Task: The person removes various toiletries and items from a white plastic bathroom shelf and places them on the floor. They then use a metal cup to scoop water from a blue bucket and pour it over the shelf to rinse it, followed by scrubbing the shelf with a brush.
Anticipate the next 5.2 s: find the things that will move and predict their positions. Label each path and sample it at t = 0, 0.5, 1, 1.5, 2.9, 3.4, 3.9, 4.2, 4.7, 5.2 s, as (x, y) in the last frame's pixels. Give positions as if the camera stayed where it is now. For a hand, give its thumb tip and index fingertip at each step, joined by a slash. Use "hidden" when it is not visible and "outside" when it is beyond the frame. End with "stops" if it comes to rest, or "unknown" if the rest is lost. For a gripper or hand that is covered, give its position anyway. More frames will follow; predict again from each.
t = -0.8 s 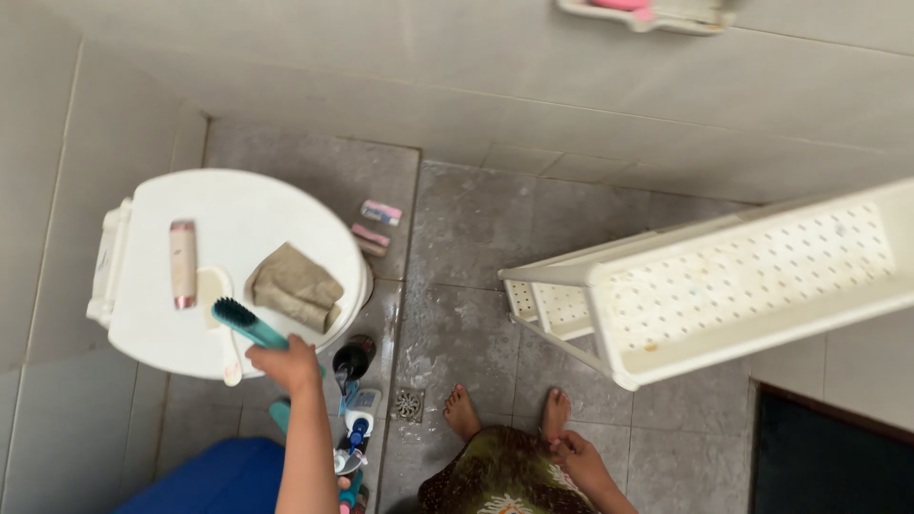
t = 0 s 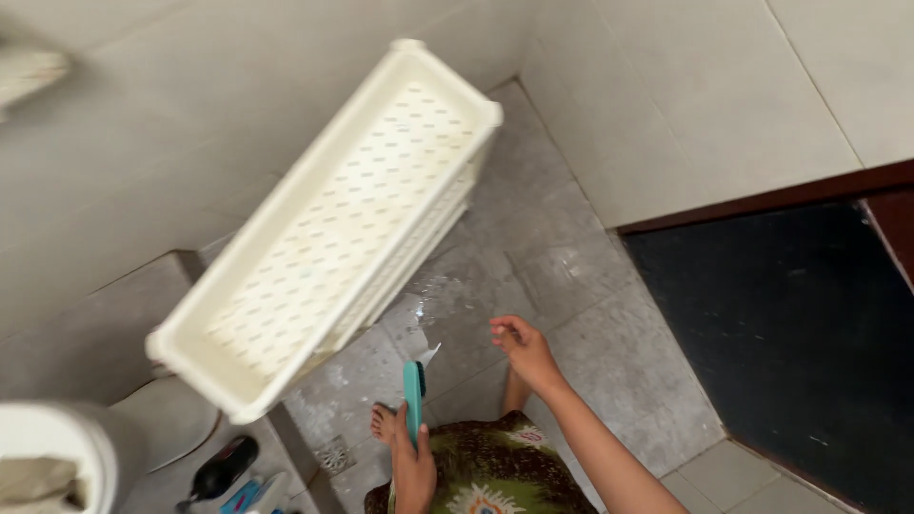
teal scrub brush: (413, 400) (437, 231) (455, 191) (452, 229) hidden hidden hidden (425, 236) (426, 227) (422, 184)
left hand: (422, 417)/(402, 401) (436, 254)/(432, 231) (440, 204)/(452, 185) (447, 235)/(447, 229) (409, 204)/(407, 190) (410, 221)/(404, 208) (406, 229)/(398, 216) (423, 236)/(421, 232) (419, 266)/(414, 247) (406, 213)/(405, 185)
right hand: (501, 324)/(494, 320) (537, 256)/(530, 255) (527, 290)/(519, 289) (542, 289)/(534, 288) (518, 311)/(509, 315) (509, 303)/(501, 305) (505, 255)/(498, 256) (510, 267)/(502, 269) (512, 164)/(513, 150) (488, 143)/(503, 122)

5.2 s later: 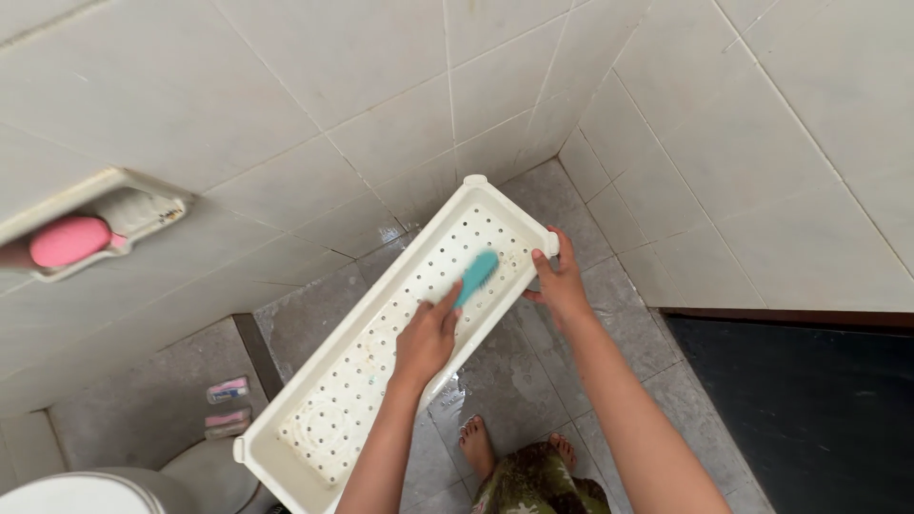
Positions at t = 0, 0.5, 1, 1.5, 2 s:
teal scrub brush: (470, 284) (483, 299) (470, 311) (447, 264) (456, 329)
left hand: (454, 311)/(454, 283) (465, 328)/(475, 297) (452, 337)/(462, 309) (446, 298)/(451, 272) (441, 359)/(447, 330)
right hand: (532, 250)/(546, 227) (541, 248)/(552, 228) (538, 254)/(547, 234) (534, 260)/(541, 240) (523, 265)/(528, 245)

